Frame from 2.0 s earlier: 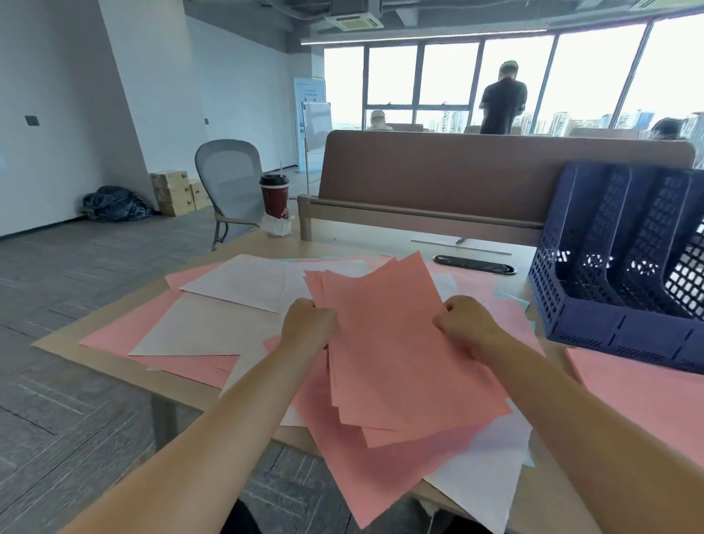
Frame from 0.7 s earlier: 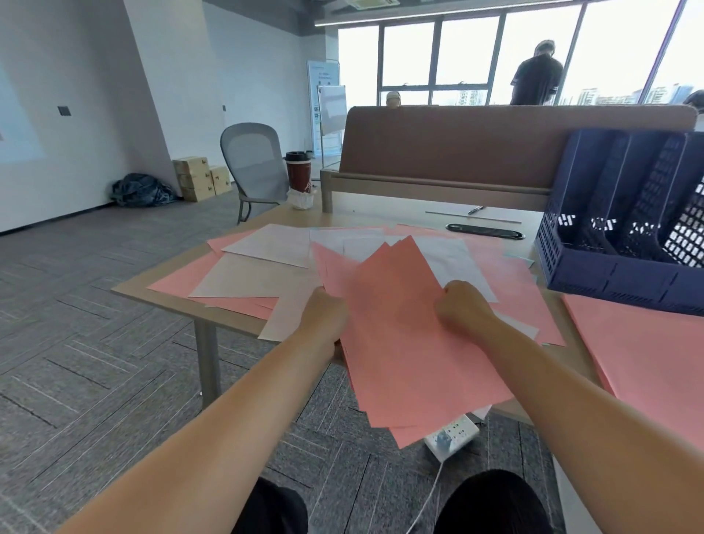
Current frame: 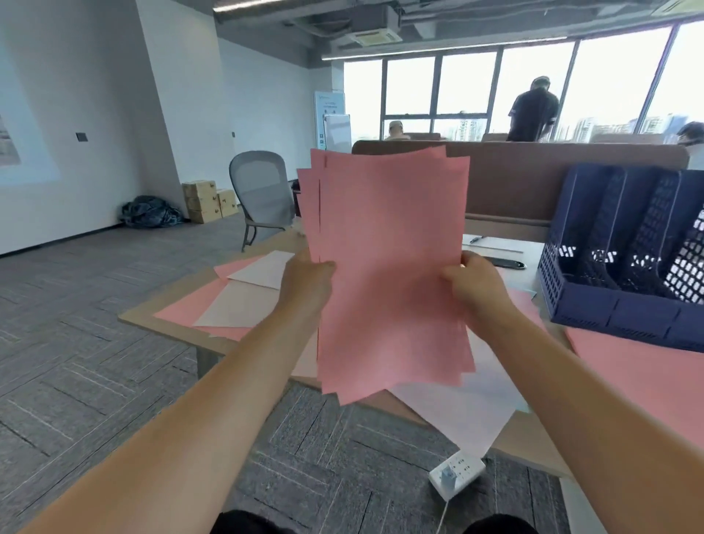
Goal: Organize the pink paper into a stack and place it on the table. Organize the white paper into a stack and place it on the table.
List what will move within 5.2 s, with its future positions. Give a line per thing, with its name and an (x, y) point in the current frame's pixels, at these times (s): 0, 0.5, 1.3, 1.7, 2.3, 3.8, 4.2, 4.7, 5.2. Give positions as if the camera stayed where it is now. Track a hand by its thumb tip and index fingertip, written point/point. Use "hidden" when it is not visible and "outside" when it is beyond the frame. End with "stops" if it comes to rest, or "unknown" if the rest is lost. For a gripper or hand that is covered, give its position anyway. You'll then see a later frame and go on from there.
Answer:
stack of pink paper: (389, 275) (405, 229) (400, 265) (405, 248) (409, 258) (640, 409) (640, 414) (636, 410) (677, 398)
left hand: (336, 265)/(337, 258) (361, 212)/(356, 207) (365, 236)/(355, 239) (372, 227)/(365, 225) (385, 283)/(383, 276) (630, 387)/(641, 385) (639, 386)/(652, 386) (664, 377)/(634, 349) (535, 319)/(538, 316)
right hand: (446, 276)/(434, 263) (449, 254)/(440, 245) (437, 251)/(433, 253) (446, 249)/(435, 251) (443, 297)/(437, 294) outside outside outside (561, 337)/(563, 334)

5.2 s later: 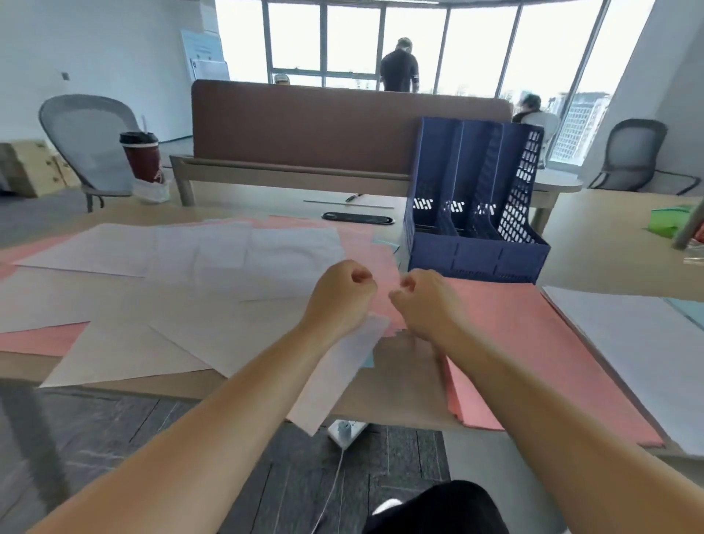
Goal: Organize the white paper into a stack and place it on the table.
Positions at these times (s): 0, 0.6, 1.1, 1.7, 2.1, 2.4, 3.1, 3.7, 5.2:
stack of white paper: (288, 262) (284, 266) (281, 271) (267, 301) (261, 311) (264, 313) (262, 307) (254, 285) (187, 288)
left hand: (368, 278)/(374, 274) (241, 257)/(240, 263) (236, 268)/(234, 264) (184, 305)/(162, 288) (179, 321)/(172, 320) (181, 321)/(171, 318) (191, 310)/(173, 308) (187, 271)/(185, 275) (89, 285)/(93, 281)
right hand: (396, 292)/(401, 289) (287, 269)/(311, 268) (306, 270)/(325, 272) (347, 318)/(343, 317) (346, 326)/(341, 327) (339, 323)/(340, 325) (305, 304)/(309, 307) (292, 268)/(290, 270) (249, 271)/(251, 279)

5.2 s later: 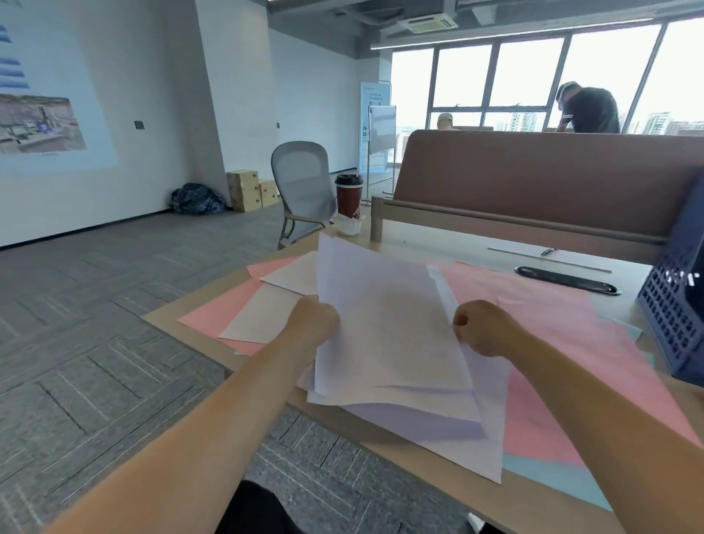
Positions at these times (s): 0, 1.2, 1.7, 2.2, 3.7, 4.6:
stack of white paper: (391, 330) (404, 316) (401, 313) (402, 311) (338, 311) (337, 298)
right hand: (462, 329)/(463, 339) (442, 305)/(452, 312) (439, 307)/(451, 314) (437, 309)/(447, 314) (368, 283)/(378, 288) (367, 285)/(377, 289)

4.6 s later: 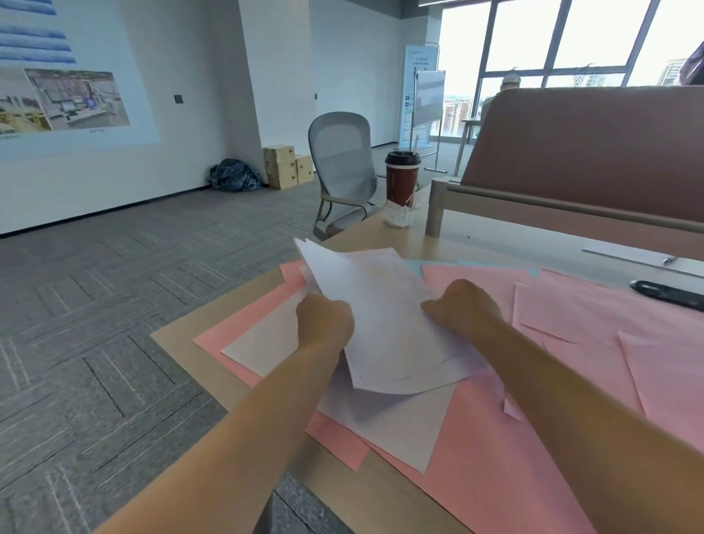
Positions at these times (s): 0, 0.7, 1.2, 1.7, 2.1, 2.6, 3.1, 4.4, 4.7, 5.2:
stack of white paper: (391, 322) (379, 343) (367, 354) (378, 351) (422, 407) (434, 380) (504, 320) (554, 259) (545, 301) (545, 302)
left hand: (335, 314)/(333, 303) (316, 335)/(318, 331) (300, 353)/(300, 343) (308, 355)/(308, 348) (341, 380)/(349, 377) (341, 386)/(327, 375) (409, 292)/(401, 278) (471, 256)/(461, 242) (463, 252)/(447, 244) (480, 255)/(464, 247)
right hand: (430, 305)/(445, 312) (425, 324)/(431, 319) (416, 332)/(419, 321) (436, 330)/(430, 326) (492, 407)/(486, 404) (522, 413)/(504, 390) (608, 344)/(584, 325) (628, 285)/(610, 273) (642, 303)/(618, 277) (613, 291)/(597, 281)

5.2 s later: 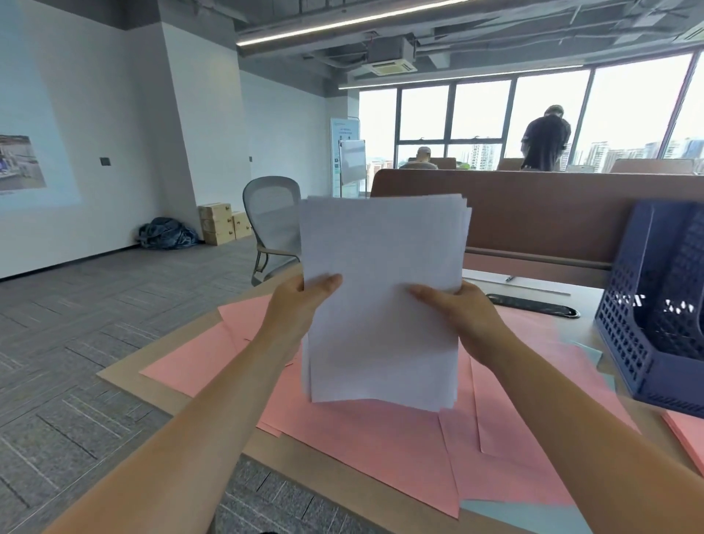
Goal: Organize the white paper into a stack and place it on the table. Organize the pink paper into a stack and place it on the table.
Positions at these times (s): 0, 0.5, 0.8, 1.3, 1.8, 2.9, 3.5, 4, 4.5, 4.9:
stack of white paper: (383, 299) (390, 295) (393, 292) (517, 302) outside hidden hidden hidden outside outside
left hand: (342, 275)/(337, 272) (366, 325)/(361, 314) (369, 331)/(364, 318) (481, 349)/(478, 332) outside outside outside outside outside outside
right hand: (410, 288)/(412, 285) (413, 328)/(412, 323) (414, 339)/(414, 334) (563, 340)/(570, 333) outside outside outside outside outside outside

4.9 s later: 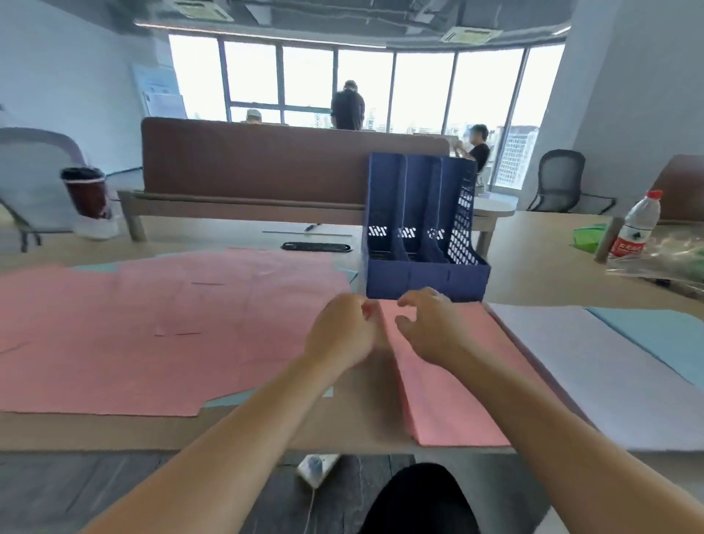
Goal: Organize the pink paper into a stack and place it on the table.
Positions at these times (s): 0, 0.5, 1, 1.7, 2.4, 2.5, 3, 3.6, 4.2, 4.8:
stack of pink paper: (288, 319) (293, 319) (282, 316) (265, 335) (240, 302) (239, 298) (248, 297) (251, 295) (261, 299) (260, 299)
left hand: (377, 309)/(376, 320) (229, 309)/(224, 316) (225, 309)/(227, 308) (203, 312)/(194, 309) (167, 288)/(174, 280) (168, 285)/(172, 278) (191, 281)/(193, 284) (209, 282)/(201, 280) (208, 286)/(214, 281) (202, 284)/(203, 279)
right hand: (404, 313)/(402, 303) (272, 313)/(300, 305) (266, 313)/(292, 303) (253, 322)/(285, 318) (255, 273)/(282, 277) (256, 273)/(283, 280) (262, 273)/(288, 280) (267, 283)/(293, 282) (271, 275)/(293, 283) (283, 270)/(305, 270)

